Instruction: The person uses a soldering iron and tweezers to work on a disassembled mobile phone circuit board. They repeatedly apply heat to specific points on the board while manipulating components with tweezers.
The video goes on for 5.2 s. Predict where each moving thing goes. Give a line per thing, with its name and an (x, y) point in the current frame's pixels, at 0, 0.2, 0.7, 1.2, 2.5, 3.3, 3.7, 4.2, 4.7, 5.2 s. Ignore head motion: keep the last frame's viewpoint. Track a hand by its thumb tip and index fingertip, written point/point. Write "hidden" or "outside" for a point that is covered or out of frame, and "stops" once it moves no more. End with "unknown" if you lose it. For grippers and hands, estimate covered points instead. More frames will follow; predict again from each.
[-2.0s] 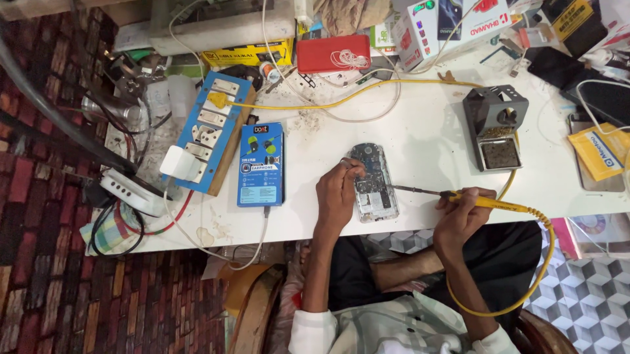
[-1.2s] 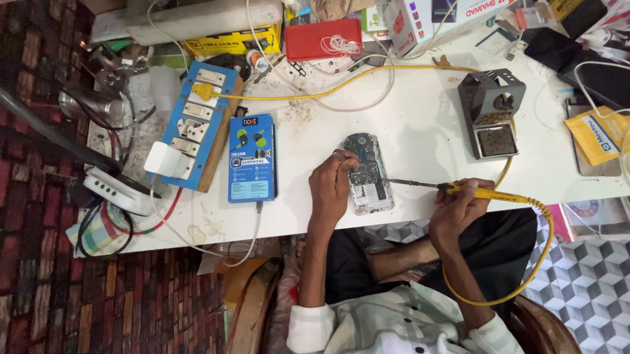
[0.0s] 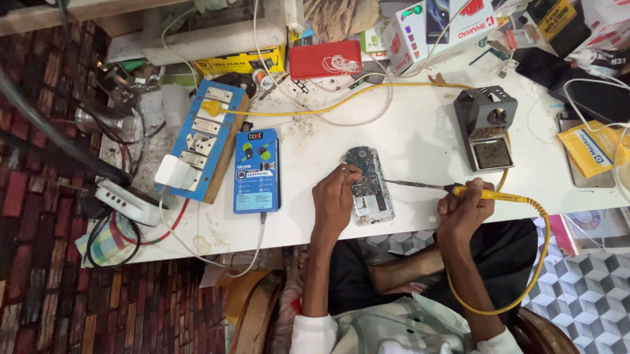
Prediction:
metal tweezers: (348, 169) (339, 165) (345, 148) (343, 145) (323, 162) (335, 159) (339, 158) (338, 158) (341, 161) (341, 165)
left hand: (352, 171)/(357, 173) (346, 161)/(356, 162) (365, 153)/(342, 146) (360, 157)/(337, 150) (314, 158)/(327, 153) (331, 152)/(336, 148) (342, 157)/(344, 152) (341, 158)/(344, 154) (346, 162)/(351, 160) (345, 167)/(351, 167)
right hand: (480, 181)/(471, 186) (478, 182)/(469, 191) (469, 181)/(463, 189) (466, 184)/(459, 193) (463, 188)/(456, 194) (458, 187)/(451, 193) (460, 188)/(452, 194) (460, 188)/(452, 194) (461, 186)/(451, 193) (470, 191)/(461, 196)

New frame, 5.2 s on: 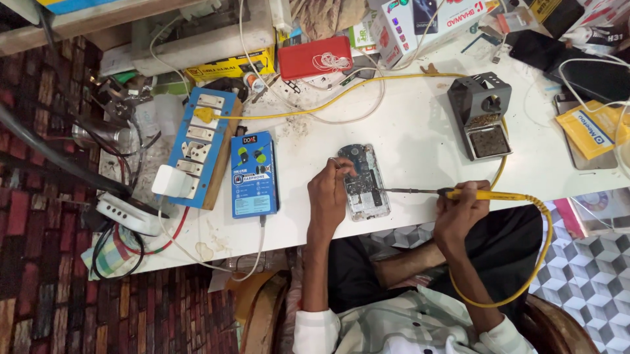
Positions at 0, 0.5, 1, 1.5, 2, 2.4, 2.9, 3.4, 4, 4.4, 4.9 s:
yellow soldering iron: (453, 194) (454, 196) (449, 194) (452, 192) (455, 193) (452, 193) (454, 193) (452, 192) (454, 180) (457, 178) (452, 178)
right hand: (472, 184)/(463, 190) (471, 185)/(461, 192) (467, 181)/(457, 190) (468, 179)/(459, 189) (472, 181)/(465, 189) (469, 181)/(459, 188) (472, 180)/(460, 188) (470, 179)/(459, 188) (474, 170)/(465, 177) (476, 166)/(466, 176) (469, 163)/(459, 173)

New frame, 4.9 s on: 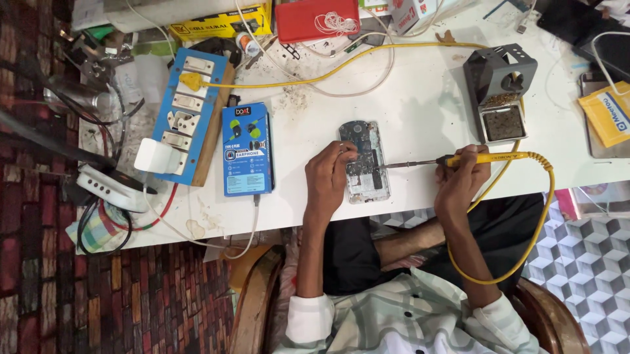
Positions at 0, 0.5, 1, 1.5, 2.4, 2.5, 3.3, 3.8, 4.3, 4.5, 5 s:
right hand: (474, 145)/(462, 155) (477, 149)/(464, 160) (472, 149)/(459, 159) (473, 148)/(458, 160) (476, 156)/(465, 163) (480, 157)/(468, 163) (477, 161)/(465, 166) (467, 144)/(457, 153) (479, 143)/(466, 151) (481, 146)/(469, 153) (456, 142)/(449, 151)

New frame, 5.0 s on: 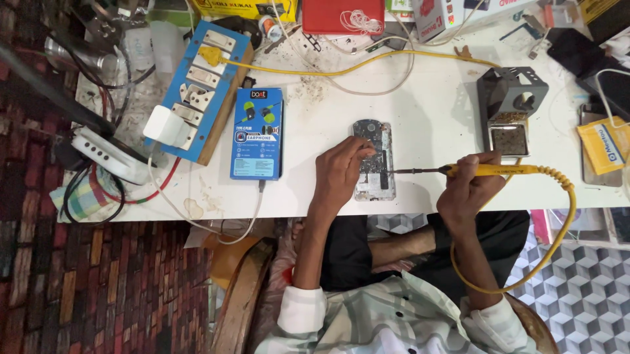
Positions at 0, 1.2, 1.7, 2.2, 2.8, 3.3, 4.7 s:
right hand: (474, 156)/(463, 164) (490, 153)/(480, 165) (481, 160)/(471, 166) (481, 161)/(470, 168) (478, 165)/(469, 173) (483, 167)/(471, 176) (477, 173)/(467, 178)

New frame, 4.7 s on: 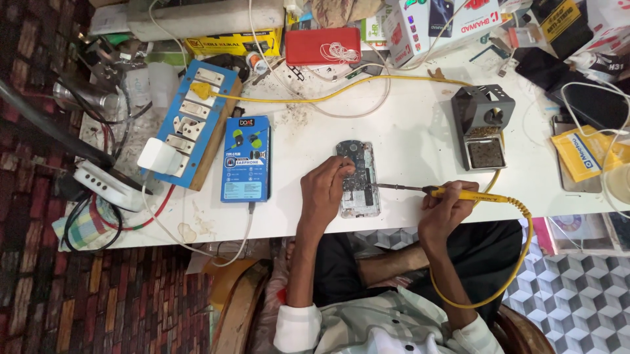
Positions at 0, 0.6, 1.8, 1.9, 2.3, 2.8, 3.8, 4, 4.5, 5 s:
yellow soldering iron: (441, 193) (442, 195) (440, 198) (439, 199) (435, 204) (437, 199) (458, 216) (448, 208) (431, 197) (431, 195)
right hand: (457, 184)/(449, 190) (458, 187)/(448, 191) (458, 193)/(449, 194) (453, 192)/(445, 195) (450, 199)/(443, 202) (447, 193)/(439, 196) (474, 212)/(460, 211) (462, 199)/(450, 199) (438, 186)/(432, 191) (433, 183)/(429, 190)

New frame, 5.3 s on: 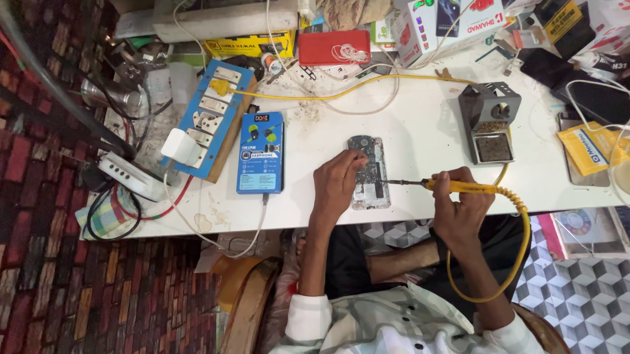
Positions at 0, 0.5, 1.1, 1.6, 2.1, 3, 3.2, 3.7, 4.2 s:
yellow soldering iron: (440, 185) (447, 185) (447, 194) (439, 196) (453, 183) (459, 182) (464, 183) (459, 178) (455, 176)
right hand: (441, 174)/(439, 182) (458, 169)/(448, 178) (457, 183)/(448, 187) (448, 186)/(443, 190) (465, 170)/(450, 182) (476, 168)/(464, 178) (484, 173)/(469, 179) (480, 167)/(475, 174) (474, 164)/(467, 172)

